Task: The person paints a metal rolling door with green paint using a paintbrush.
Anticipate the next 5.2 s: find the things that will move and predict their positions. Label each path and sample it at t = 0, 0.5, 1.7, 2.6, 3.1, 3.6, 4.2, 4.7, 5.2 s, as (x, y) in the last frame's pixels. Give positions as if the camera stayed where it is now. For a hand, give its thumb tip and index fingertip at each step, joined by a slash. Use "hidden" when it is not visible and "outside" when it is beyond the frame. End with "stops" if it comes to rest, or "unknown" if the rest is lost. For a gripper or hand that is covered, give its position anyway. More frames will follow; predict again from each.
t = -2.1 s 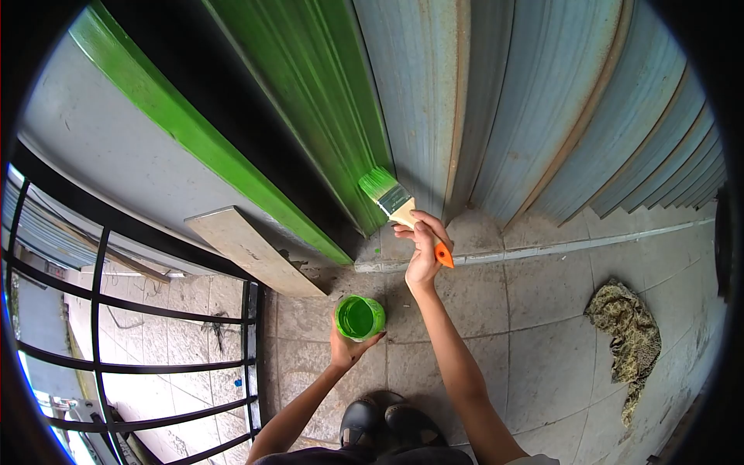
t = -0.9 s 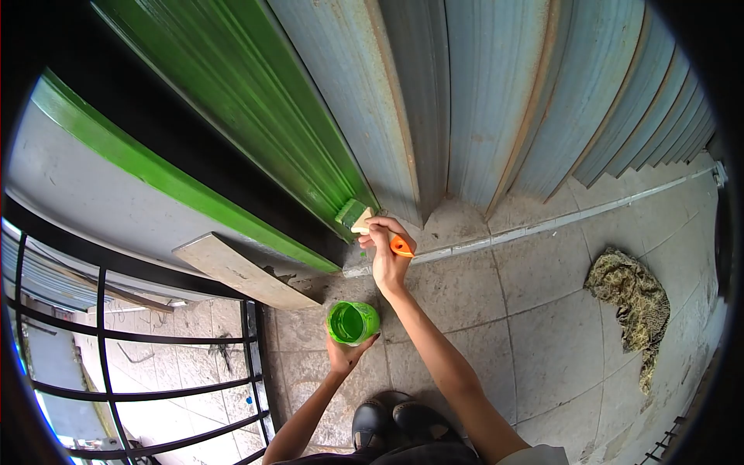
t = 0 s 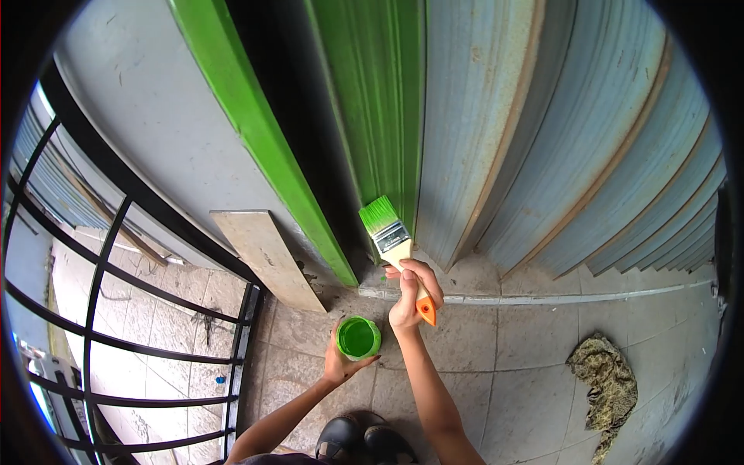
paintbrush with orange-tipped handle: (398, 252) (385, 268) (383, 292) (369, 269) (380, 285) (378, 274) (376, 266) (375, 259) (382, 295)
left hand: (376, 359)/(345, 321) (376, 358)/(343, 318) (376, 357)/(357, 333) (373, 357)/(360, 336) (377, 361)/(344, 318) stops
right hand: (407, 269)/(400, 261) (391, 271)/(387, 267) (376, 306)/(378, 299) (366, 289)/(365, 278) (383, 300)/(376, 292) (379, 288)/(373, 281) (379, 282)/(372, 274) (380, 273)/(371, 263) (385, 307)/(380, 303)

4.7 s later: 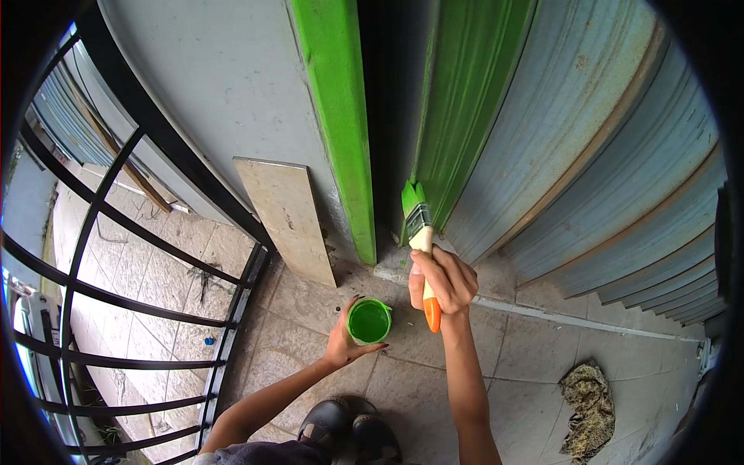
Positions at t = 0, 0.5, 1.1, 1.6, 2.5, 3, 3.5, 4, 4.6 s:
paintbrush with orange-tipped handle: (421, 245) (404, 282) (409, 283) (446, 231) (431, 263) (462, 235) (427, 266) (446, 248) (501, 161)
left hand: (384, 348)/(357, 298) (385, 347)/(357, 297) (384, 348)/(357, 298) (382, 347)/(356, 299) (377, 345)/(360, 312) (379, 345)/(364, 314) (380, 345)/(362, 312) (379, 342)/(365, 316) (383, 347)/(356, 299)
right hand: (421, 262)/(417, 249) (405, 294)/(401, 289) (407, 295)/(405, 289) (456, 248)/(450, 241) (435, 275)/(430, 272) (472, 253)/(464, 243) (434, 267)/(429, 263) (455, 259)/(448, 252) (520, 190)/(506, 170)

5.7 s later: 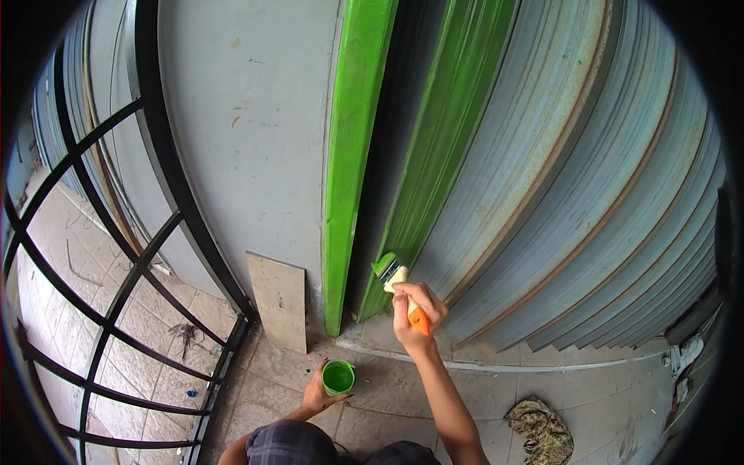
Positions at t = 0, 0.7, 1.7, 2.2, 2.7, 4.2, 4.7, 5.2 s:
paintbrush with orange-tipped handle: (399, 285) (400, 275) (480, 183) (437, 235) (399, 303) (427, 252) (409, 287) (439, 226)
right hand: (402, 290)/(397, 287) (402, 290)/(397, 284) (484, 195)/(475, 185) (449, 232)/(441, 229) (402, 302)/(398, 301) (422, 236)/(429, 254) (405, 273)/(410, 284) (432, 218)/(436, 232)

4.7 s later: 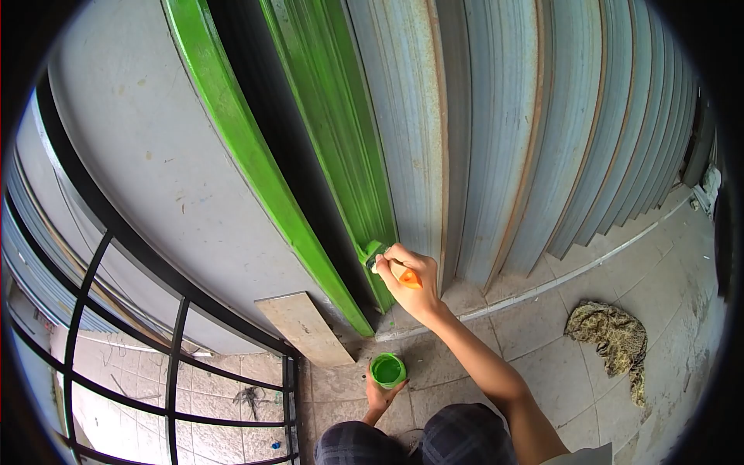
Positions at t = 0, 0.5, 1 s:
paintbrush with orange-tipped handle: (386, 263) (367, 202) (375, 196)
right hand: (376, 253)/(385, 260) (357, 199)/(368, 207) (362, 181)/(368, 193)

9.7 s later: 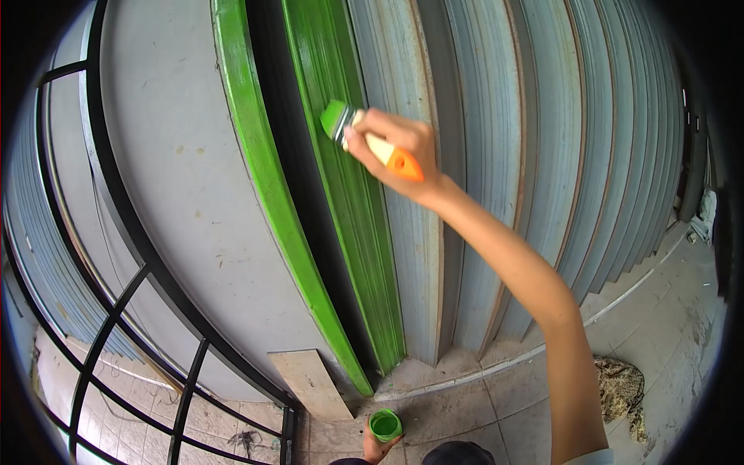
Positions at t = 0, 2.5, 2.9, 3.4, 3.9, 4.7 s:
paintbrush with orange-tipped handle: (366, 137) (502, 400) (495, 416) (483, 403) (482, 273) hidden
plastic jar of green paint: hidden (345, 391) (354, 408) (341, 407) (276, 310) hidden
left hand: (407, 435)/(377, 417) (384, 428)/(338, 390) (373, 430)/(330, 390) (367, 428)/(317, 386) (311, 361)/(259, 296) unknown
right hand: (350, 136)/(367, 144) (512, 405)/(509, 409) (503, 409)/(498, 413) (489, 399)/(486, 400) (496, 277)/(486, 274) unknown

